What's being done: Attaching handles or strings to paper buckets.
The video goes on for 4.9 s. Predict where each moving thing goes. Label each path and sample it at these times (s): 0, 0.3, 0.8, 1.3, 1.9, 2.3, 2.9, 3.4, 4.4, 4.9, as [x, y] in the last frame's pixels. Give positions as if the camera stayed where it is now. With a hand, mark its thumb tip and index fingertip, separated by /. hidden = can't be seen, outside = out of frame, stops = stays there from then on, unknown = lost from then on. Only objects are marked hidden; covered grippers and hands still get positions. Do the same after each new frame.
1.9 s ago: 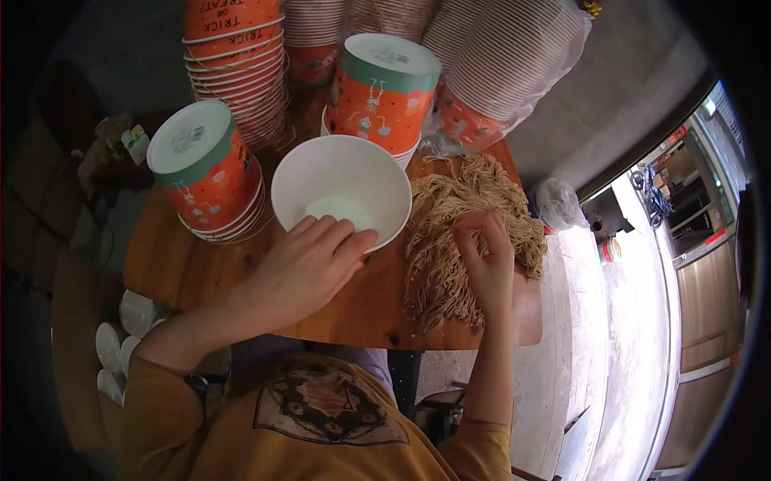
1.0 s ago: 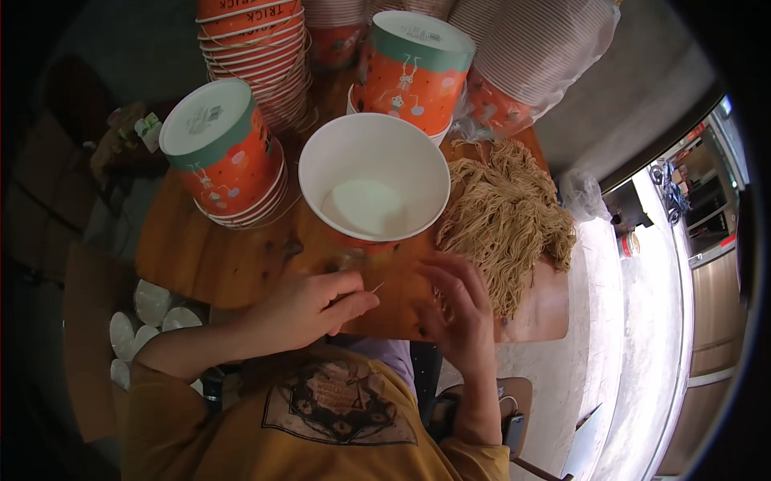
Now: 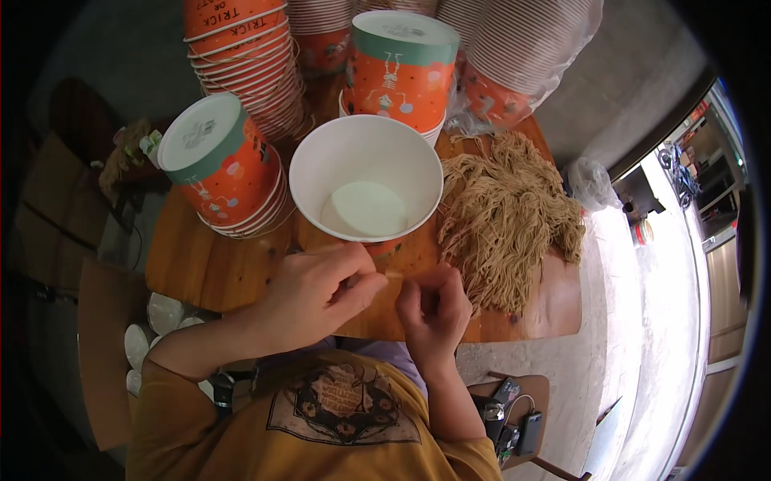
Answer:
single tan twine string: [395, 277] [405, 255] [402, 253] [395, 275] [391, 258] [399, 246] [405, 237] [397, 238] [428, 220] [434, 219]
left hand: [378, 287]/[363, 276] [362, 245]/[366, 230] [366, 246]/[370, 233] [376, 275]/[376, 264] [368, 255]/[371, 245] [366, 246]/[372, 228] [380, 222]/[392, 204] [385, 227]/[378, 224] [422, 234]/[422, 227] [426, 228]/[424, 228]
right hand: [399, 283]/[409, 284] [404, 262]/[417, 267] [399, 260]/[412, 264] [391, 279]/[402, 277] [393, 267]/[402, 266] [397, 250]/[411, 251] [395, 246]/[409, 246] [396, 255]/[412, 251] [442, 211]/[439, 207] [467, 187]/[446, 181]

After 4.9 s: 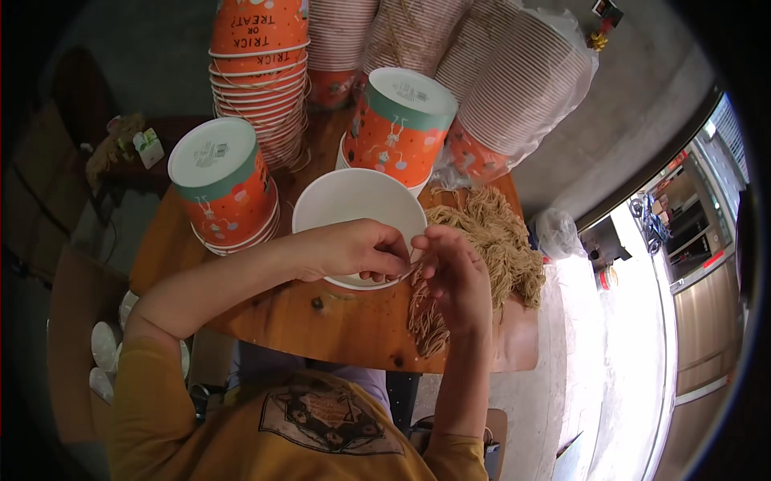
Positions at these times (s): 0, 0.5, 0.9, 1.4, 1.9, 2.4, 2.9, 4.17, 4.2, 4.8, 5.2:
orange paper bucket with white interior: [359, 214] [361, 218] [363, 221] [364, 219] [372, 222] stops
single tan twine string: [413, 265] [419, 268] [415, 275] [418, 276] [412, 279] [409, 281] [413, 284] stops
left hand: [405, 272]/[403, 271] [414, 277]/[410, 278] [414, 271]/[413, 276] [407, 278]/[416, 267] [402, 282]/[403, 274] [400, 278]/[406, 272] [401, 288]/[401, 279] [412, 289]/[411, 275] [413, 289]/[412, 276] stops
right hand: [444, 240]/[426, 234] [425, 273]/[428, 264] [401, 285]/[413, 285] [421, 285]/[428, 278] [413, 281]/[423, 282] [411, 284]/[422, 282] [415, 286]/[426, 288] [423, 290]/[422, 294] [423, 291]/[422, 294] [423, 291]/[437, 292] [425, 296]/[433, 286]

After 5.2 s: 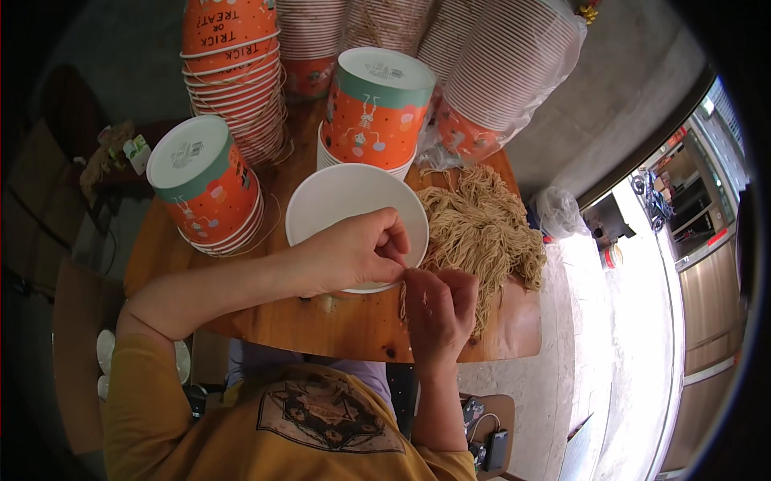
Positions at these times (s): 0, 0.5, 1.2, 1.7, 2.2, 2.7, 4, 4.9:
single tan twine string: [404, 272] [409, 274] [408, 279] [408, 280] [411, 279] [404, 278] [351, 223] [358, 213]
left hand: [404, 277]/[400, 253] [403, 280]/[408, 259] [393, 274]/[400, 265] [394, 268]/[397, 265] [397, 267]/[397, 262] [394, 261]/[397, 252] [341, 245]/[334, 240] [290, 256]/[304, 251]
right hand: [413, 283]/[419, 273] [405, 283]/[415, 283] [418, 280]/[425, 280] [421, 281]/[424, 281] [403, 290]/[416, 276] [404, 291]/[415, 289] [364, 218]/[369, 221] [411, 176]/[395, 177]

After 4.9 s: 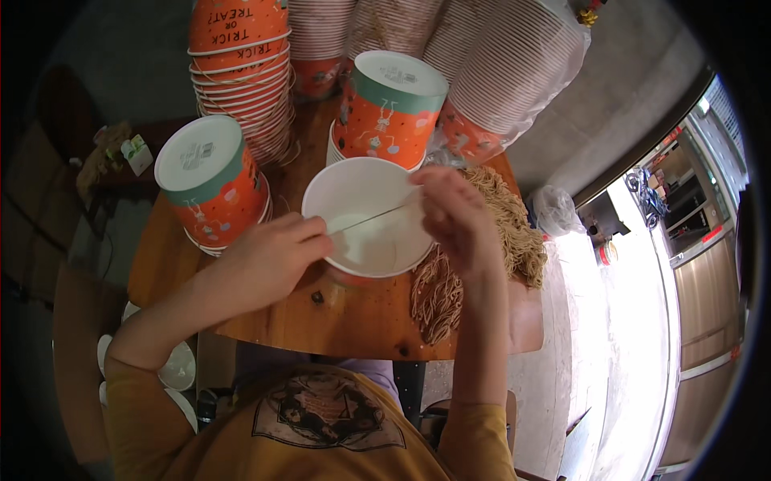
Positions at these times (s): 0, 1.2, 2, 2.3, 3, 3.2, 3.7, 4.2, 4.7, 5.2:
orange paper bucket with white interior: [369, 220] [346, 211] [346, 211] [346, 211] [349, 211] [358, 224] [355, 230] stops
single tan twine string: [376, 216] [410, 255] [412, 234] [415, 238] [414, 225] [415, 202] [409, 187] [408, 185] [380, 175] [374, 175]
left hand: [306, 259]/[321, 254] [408, 276]/[410, 209] [349, 332]/[347, 323] [351, 323]/[345, 311] [344, 263]/[351, 248] [340, 244]/[352, 233] [322, 238]/[355, 223] [312, 241]/[329, 229] [340, 266]/[356, 251] [350, 271]/[362, 254]
right hand: [428, 181]/[411, 181] [458, 195]/[438, 179] [407, 288]/[410, 267] [365, 327]/[363, 307] [396, 291]/[397, 287] [385, 278]/[391, 273] [383, 275]/[388, 271] [395, 272]/[397, 270] [386, 282]/[392, 276] [375, 299]/[383, 291]

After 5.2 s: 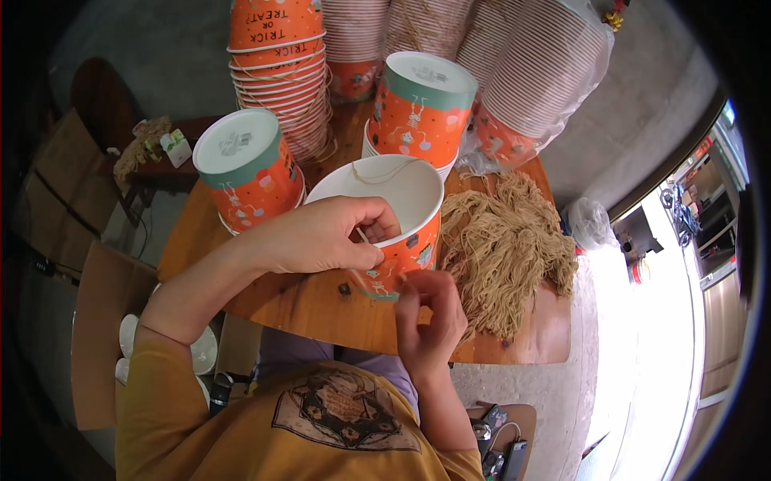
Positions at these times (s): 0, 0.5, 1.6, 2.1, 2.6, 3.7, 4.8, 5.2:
orange paper bucket with white interior: [383, 225] [380, 221] [392, 216] [377, 206] [375, 209] [365, 211] [383, 213] [390, 213]
single tan twine string: [404, 167] [405, 173] [411, 175] [405, 172] [401, 168] [384, 171] [415, 193] [413, 216]
left hand: [376, 259]/[390, 244] [386, 275]/[404, 249] [405, 267]/[429, 256] [397, 266]/[402, 261] [391, 253]/[401, 240] [399, 260]/[404, 258] [423, 270]/[433, 250] [437, 265]/[437, 266]
right hand: [399, 291]/[407, 282] [413, 273]/[419, 271] [416, 271]/[422, 272] [410, 270]/[412, 275] [409, 264]/[417, 265] [410, 269]/[417, 270] [431, 260]/[432, 256] [450, 289]/[453, 283]

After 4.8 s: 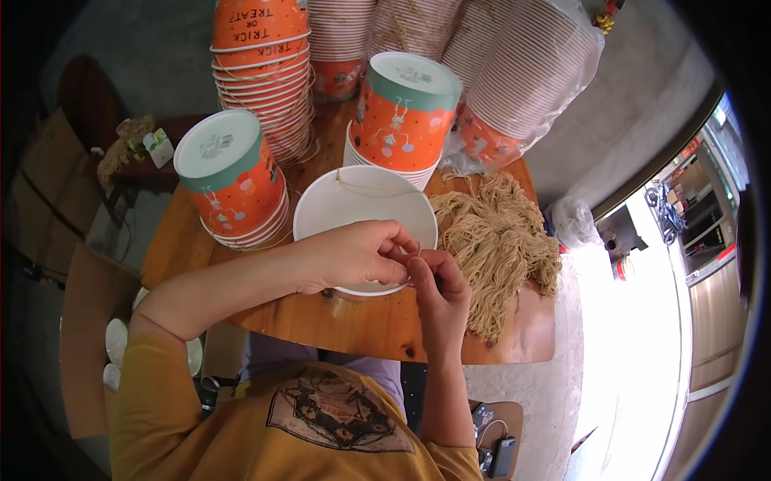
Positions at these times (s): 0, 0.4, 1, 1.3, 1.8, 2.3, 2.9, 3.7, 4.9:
orange paper bucket with white interior: [365, 215] [371, 214] [376, 215] [377, 215] [379, 212] [381, 214] [381, 213] [386, 213] [389, 218]
single tan twine string: [398, 196] [395, 219] [421, 223] [415, 234] [428, 266] [430, 261] [427, 260] [428, 260] [434, 260]
left hand: [406, 273]/[415, 253] [419, 268]/[419, 269] [426, 277]/[419, 278] [428, 275]/[423, 278] [418, 270]/[424, 267] [414, 282]/[425, 261] [410, 280]/[407, 272] [409, 274]/[410, 258] [419, 280]/[429, 251]
right hand: [413, 263]/[414, 259] [433, 293]/[436, 287] [442, 273]/[448, 265] [422, 289]/[435, 281] [414, 290]/[422, 277] [420, 283]/[431, 276] [417, 283]/[428, 281] [418, 280]/[430, 279] [426, 289]/[434, 280]

